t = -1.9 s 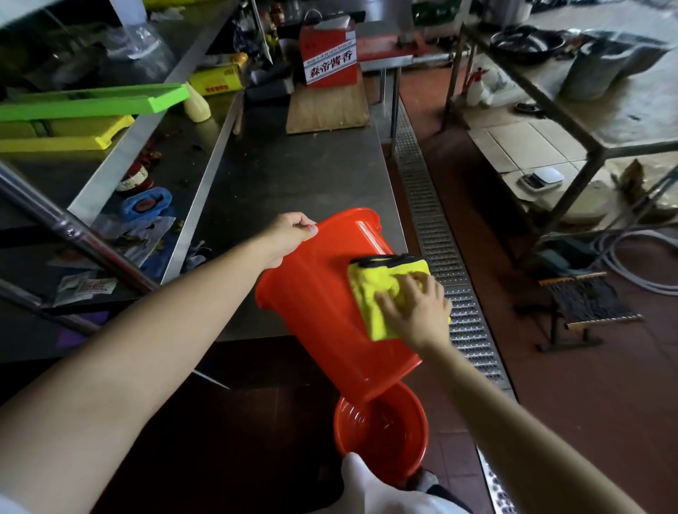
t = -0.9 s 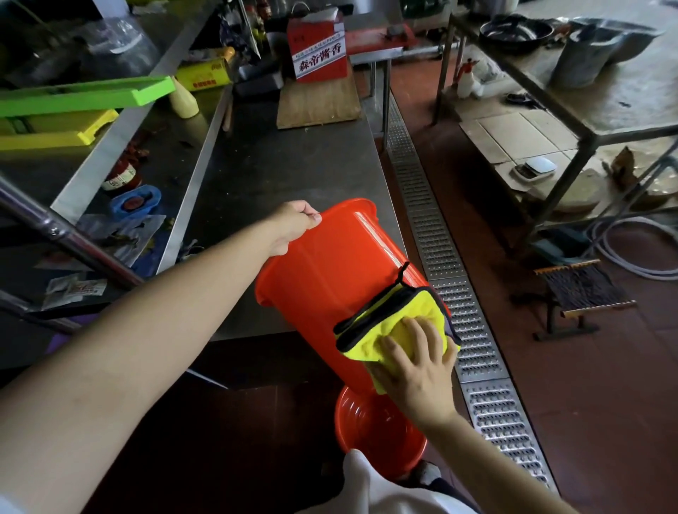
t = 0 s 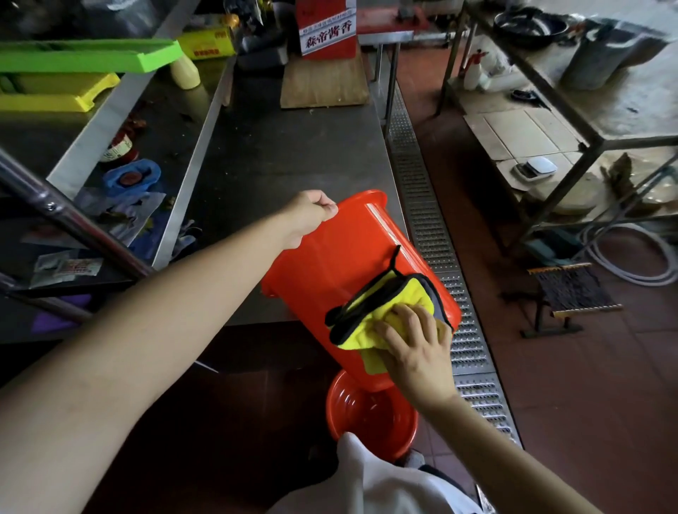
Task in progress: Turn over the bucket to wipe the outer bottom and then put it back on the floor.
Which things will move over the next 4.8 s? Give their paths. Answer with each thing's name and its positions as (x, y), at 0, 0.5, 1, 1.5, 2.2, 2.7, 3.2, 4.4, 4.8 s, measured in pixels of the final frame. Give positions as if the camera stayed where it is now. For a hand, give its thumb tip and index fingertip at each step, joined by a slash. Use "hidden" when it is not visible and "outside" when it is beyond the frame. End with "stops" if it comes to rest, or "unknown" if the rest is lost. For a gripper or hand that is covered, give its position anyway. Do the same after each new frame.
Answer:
red plastic bucket: (356, 286) (360, 290) (357, 288) (354, 300) (349, 298) (346, 305) (349, 301) (393, 270) (388, 272)
yellow cloth with black trim: (383, 316) (360, 264) (399, 309) (362, 269) (408, 320) (341, 255) (384, 318) (366, 229) (369, 232)
left hand: (336, 206)/(334, 212) (330, 209)/(329, 213) (325, 210)/(329, 213) (305, 231)/(309, 231) (300, 231)/(305, 232) (283, 247)/(289, 244) (316, 239)/(318, 227) (354, 197)/(357, 194) (364, 192)/(368, 187)
right hand: (382, 347)/(381, 323) (345, 289)/(351, 264) (398, 337)/(392, 307) (363, 284)/(364, 265) (411, 337)/(407, 312) (348, 263)/(349, 244) (393, 340)/(383, 314) (346, 255)/(355, 228) (366, 249)/(363, 226)

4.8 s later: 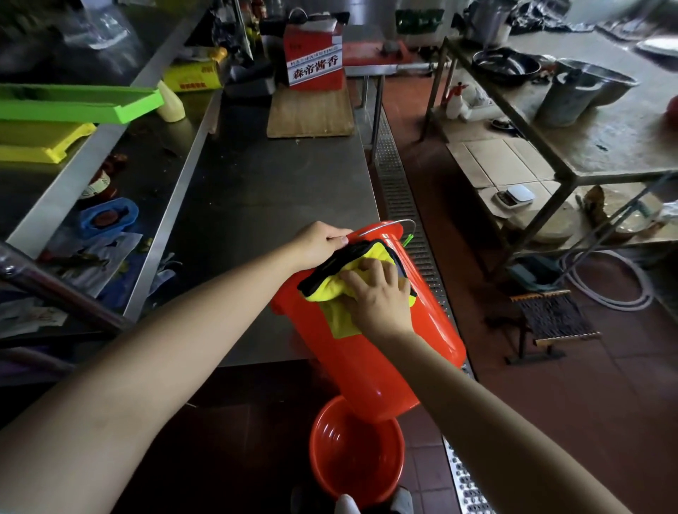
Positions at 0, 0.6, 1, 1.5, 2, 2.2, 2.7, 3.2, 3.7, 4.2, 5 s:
yellow cloth with black trim: (350, 281) (382, 264) (344, 292) (351, 300) (395, 293) (352, 330) (394, 321) (421, 310) (397, 343) (422, 354) (400, 346)
left hand: (345, 240)/(349, 233) (332, 248)/(336, 240) (336, 247)/(341, 240) (342, 246)/(346, 240) (346, 244)/(350, 238) (345, 246)/(350, 239) (349, 245)/(345, 247) (357, 241)/(348, 249) (363, 235)/(357, 245) (368, 233)/(362, 244) (357, 239)/(350, 250)
right hand: (347, 299)/(343, 275) (378, 264)/(388, 249) (332, 315)/(334, 295) (333, 328)/(337, 306) (384, 304)/(398, 287) (338, 358)/(336, 342) (375, 348)/(386, 328) (416, 312)/(431, 300) (394, 369)/(395, 348) (399, 388)/(415, 363) (397, 379)/(397, 353)

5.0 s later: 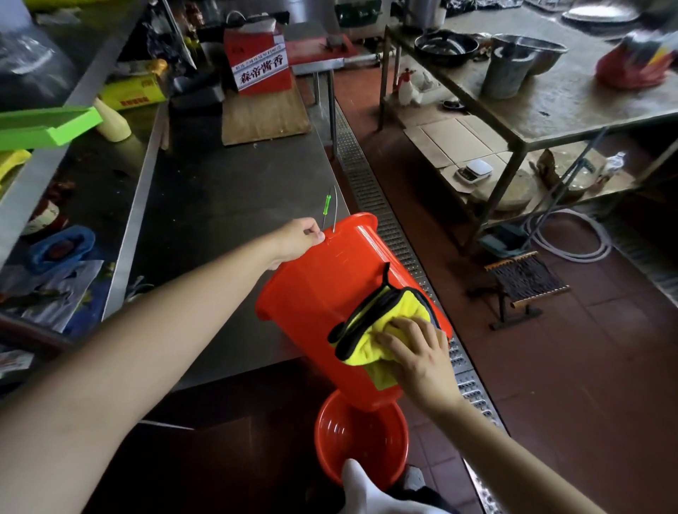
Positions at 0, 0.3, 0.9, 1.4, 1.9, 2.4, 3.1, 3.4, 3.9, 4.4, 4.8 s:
red plastic bucket: (350, 307) (350, 313) (346, 318) (347, 325) (338, 321) (338, 329) (329, 331) (336, 335) (335, 331) (339, 310) (320, 298)
yellow cloth with black trim: (381, 326) (375, 319) (382, 327) (336, 272) (394, 339) (320, 277) (378, 343) (395, 353) (399, 351) (404, 336) (379, 288)
left hand: (324, 230)/(319, 241) (314, 240)/(308, 251) (301, 250)/(296, 261) (284, 260)/(292, 265) (287, 261)/(293, 269) (265, 273)/(269, 269) (262, 283)/(262, 276) (282, 297)/(277, 273) (415, 440)/(359, 370) (390, 390)/(350, 331) (346, 319)/(310, 267)
right hand: (383, 358)/(380, 334) (376, 346)/(372, 323) (388, 355)/(379, 328) (336, 283)/(339, 260) (397, 359)/(394, 333) (322, 285)/(326, 268) (382, 362)/(377, 335) (401, 370)/(395, 345) (408, 361)/(398, 338) (422, 345)/(415, 325) (396, 300)/(386, 280)

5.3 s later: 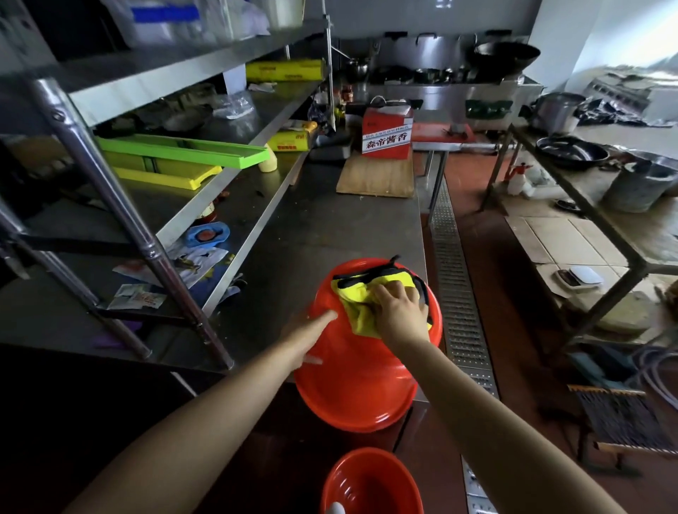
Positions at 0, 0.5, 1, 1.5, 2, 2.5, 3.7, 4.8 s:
red plastic bucket: (366, 344) (359, 337) (355, 323) (355, 319) (359, 321) (365, 321) (363, 328) (368, 320)
yellow cloth with black trim: (376, 297) (362, 294) (360, 283) (396, 283) (362, 287) (369, 291) (408, 326) (434, 292)
left hand: (340, 309)/(326, 315) (339, 360)/(322, 304) (341, 358)/(323, 298) (341, 358)/(326, 312) (344, 356)/(324, 308) (349, 355)/(329, 300) (354, 355)/(329, 297) (353, 350)/(334, 308)
right hand: (377, 304)/(371, 286) (332, 308)/(344, 278) (328, 286)/(341, 270) (379, 277)/(384, 265) (344, 293)/(339, 271) (351, 298)/(344, 273) (389, 339)/(373, 313) (413, 289)/(408, 277)

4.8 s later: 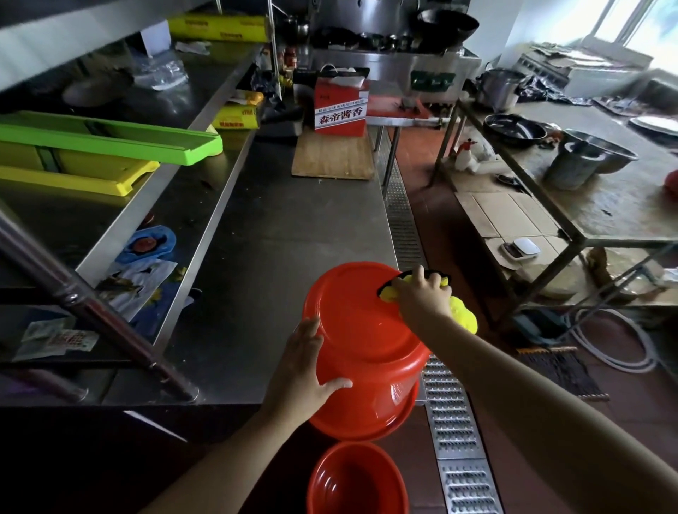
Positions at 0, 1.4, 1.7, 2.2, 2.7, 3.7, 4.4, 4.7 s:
yellow cloth with black trim: (429, 300) (347, 287) (350, 272) (407, 281) (430, 329) (352, 373) (302, 410) (277, 390)
left hand: (352, 380)/(322, 330) (326, 380)/(311, 338) (341, 376)/(335, 338) (341, 378)/(332, 343) (347, 373)/(334, 338) (276, 388)/(280, 350) (221, 426)/(220, 401) (213, 418)/(214, 402)
right hand: (407, 299)/(399, 284) (324, 302)/(309, 291) (321, 282)/(310, 274) (396, 283)/(386, 266) (420, 345)/(418, 312) (335, 399)/(320, 356) (294, 444)/(270, 404) (263, 406)/(246, 379)

